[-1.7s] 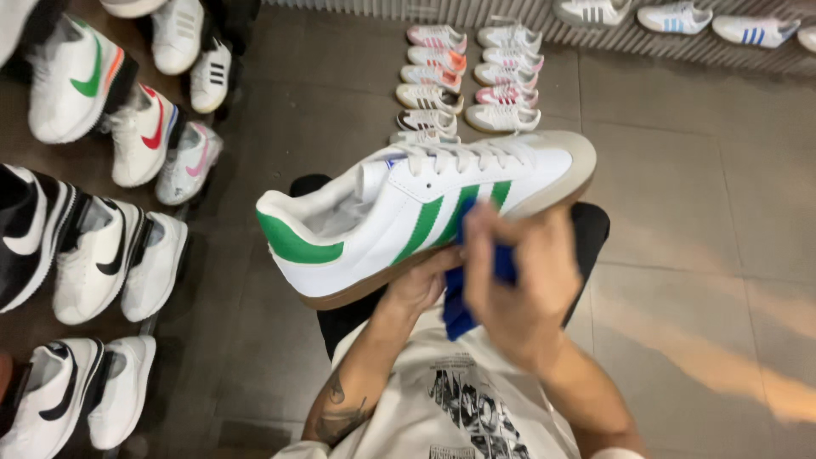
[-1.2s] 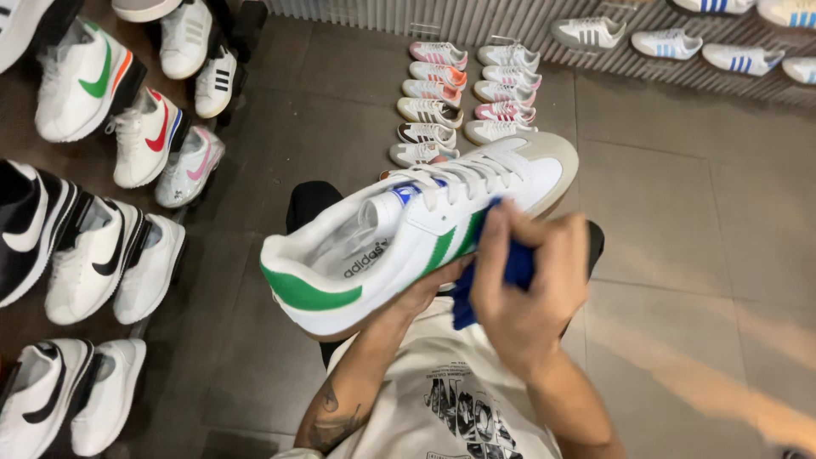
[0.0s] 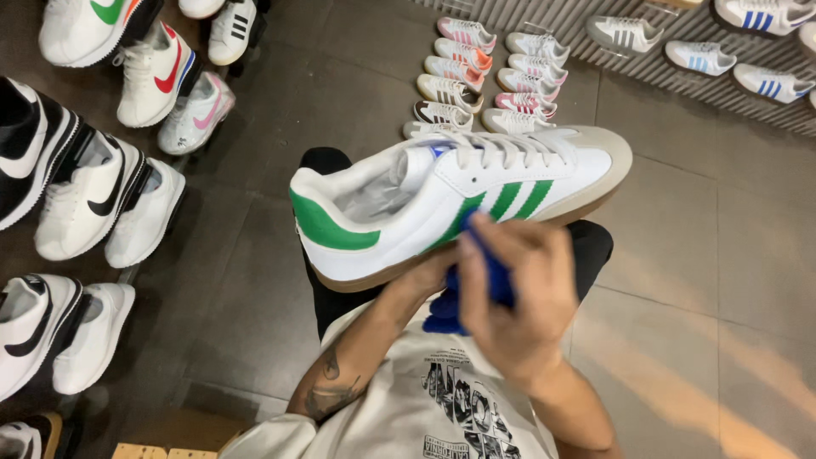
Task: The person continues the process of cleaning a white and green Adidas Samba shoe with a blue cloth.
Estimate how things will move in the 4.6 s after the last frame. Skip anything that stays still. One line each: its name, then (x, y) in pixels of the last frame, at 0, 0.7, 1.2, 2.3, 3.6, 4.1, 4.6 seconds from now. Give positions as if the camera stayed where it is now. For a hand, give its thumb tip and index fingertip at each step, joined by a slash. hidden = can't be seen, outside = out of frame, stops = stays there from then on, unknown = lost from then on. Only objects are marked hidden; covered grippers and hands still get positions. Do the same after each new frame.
white and green Adidas sneaker: (453, 201) (443, 217) (444, 220) (449, 156) (456, 179) (442, 164) (436, 192)
blue cloth: (472, 280) (515, 273) (499, 274) (507, 279) (470, 239) (431, 267) (505, 230)
left hand: (443, 217)/(483, 201) (433, 217)/(426, 173) (420, 204)/(417, 182) (402, 174)/(420, 173) (429, 162)/(482, 181) (398, 148)/(473, 151) (408, 180)/(458, 189)
right hand: (472, 246)/(488, 225) (531, 227)/(537, 228) (511, 238)/(519, 235) (497, 255)/(511, 248) (468, 236)/(467, 228) (419, 300)/(425, 289) (492, 197)/(502, 191)

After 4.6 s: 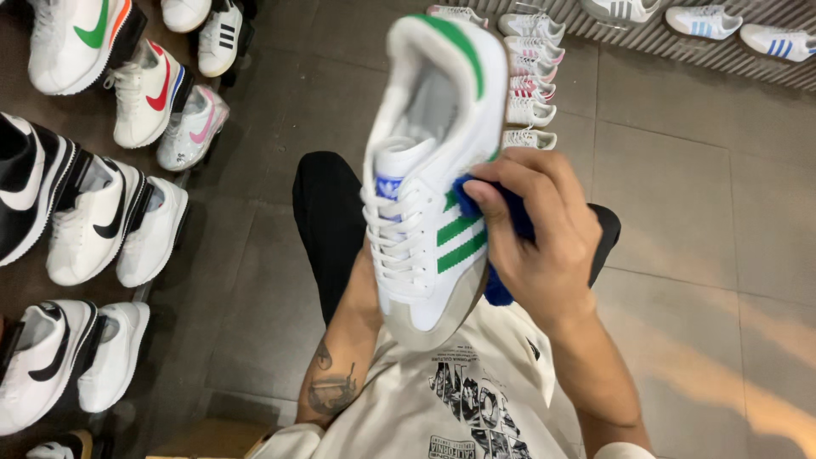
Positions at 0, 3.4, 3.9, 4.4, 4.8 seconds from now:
white and green Adidas sneaker: (431, 185) (379, 215) (391, 203) (446, 194) (461, 205)
blue cloth: (497, 223) (470, 280) (443, 290) (480, 275) (498, 268)
left hand: (401, 175)/(452, 180) (377, 218)/(429, 186) (418, 211)/(443, 197) (440, 181)/(470, 166) (451, 205)/(462, 211)
right hand: (481, 189)/(492, 182) (461, 239)/(463, 225) (451, 259)/(451, 246) (492, 236)/(489, 227) (504, 211)/(502, 203)

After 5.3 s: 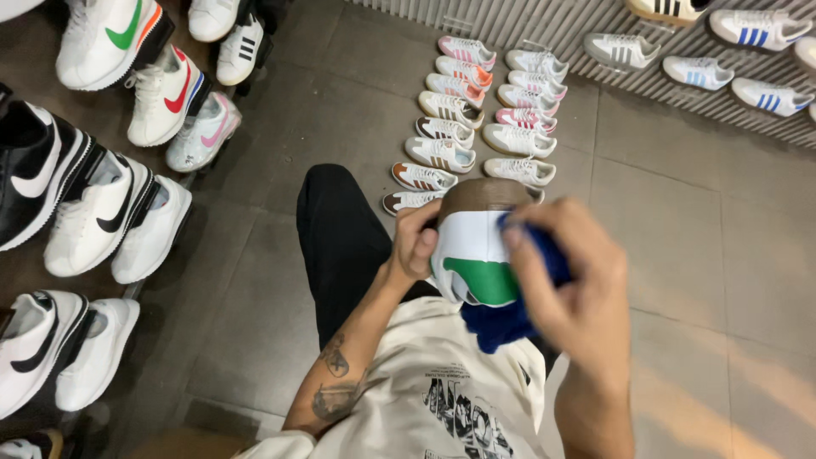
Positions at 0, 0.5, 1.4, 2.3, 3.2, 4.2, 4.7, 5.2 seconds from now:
white and green Adidas sneaker: (479, 242) (496, 226) (494, 242) (511, 243) (511, 199) (511, 200) (492, 170) (484, 147)
blue cloth: (520, 291) (557, 280) (577, 260) (575, 279) (496, 272) (539, 274) (522, 279) (520, 276)
left hand: (433, 240)/(460, 223) (454, 232)/(462, 209) (492, 241)/(501, 173) (503, 266)/(507, 190) (509, 264)/(450, 207) (509, 270)/(436, 201) (494, 252)/(463, 223) (473, 239)/(468, 234)
right hand: (517, 235)/(514, 226) (554, 230)/(553, 226) (573, 242)/(560, 232) (578, 296)/(552, 279) (511, 259)/(503, 244) (542, 249)/(544, 243) (526, 253)/(536, 241) (521, 236)/(527, 221)

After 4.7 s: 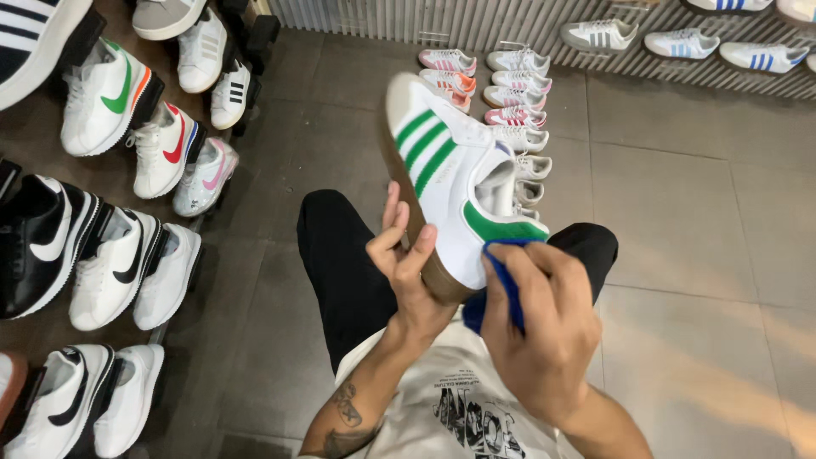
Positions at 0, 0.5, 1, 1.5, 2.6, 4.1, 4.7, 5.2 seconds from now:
white and green Adidas sneaker: (456, 185) (446, 164) (455, 182) (496, 176) (489, 184) (491, 193) (447, 199) (417, 211)
blue cloth: (497, 287) (492, 285) (493, 276) (478, 279) (504, 252) (454, 279) (477, 267) (530, 307)
left hand: (473, 262)/(434, 239) (452, 252)/(442, 249) (459, 261)/(390, 239) (486, 272)/(433, 234) (472, 278)/(435, 216) (442, 270)/(422, 216) (458, 257)/(393, 208) (359, 190)/(326, 162)
right hand: (498, 260)/(506, 248) (487, 246)/(491, 231) (472, 277)/(485, 258) (480, 235)/(479, 245) (511, 201)/(520, 212) (490, 221)/(498, 215) (517, 211)/(520, 211) (558, 270)/(565, 261)

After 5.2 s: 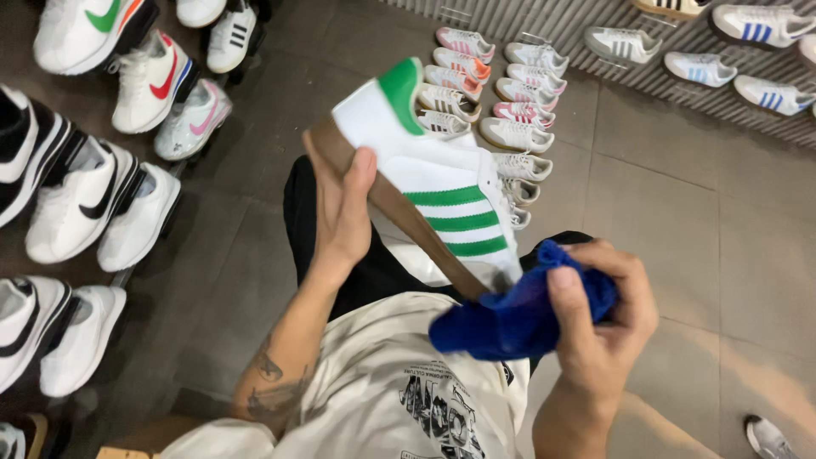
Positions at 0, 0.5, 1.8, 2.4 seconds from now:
white and green Adidas sneaker: (421, 191) (403, 259) (408, 266) (397, 275)
blue cloth: (523, 310) (525, 330) (459, 308) (462, 322)
left hand: (364, 157)/(331, 121) (485, 169)/(493, 138) (530, 223)/(538, 171) (529, 222)/(524, 178)
right hand: (559, 277)/(567, 269) (515, 304)/(516, 295) (463, 286)/(474, 284) (457, 276)/(466, 277)

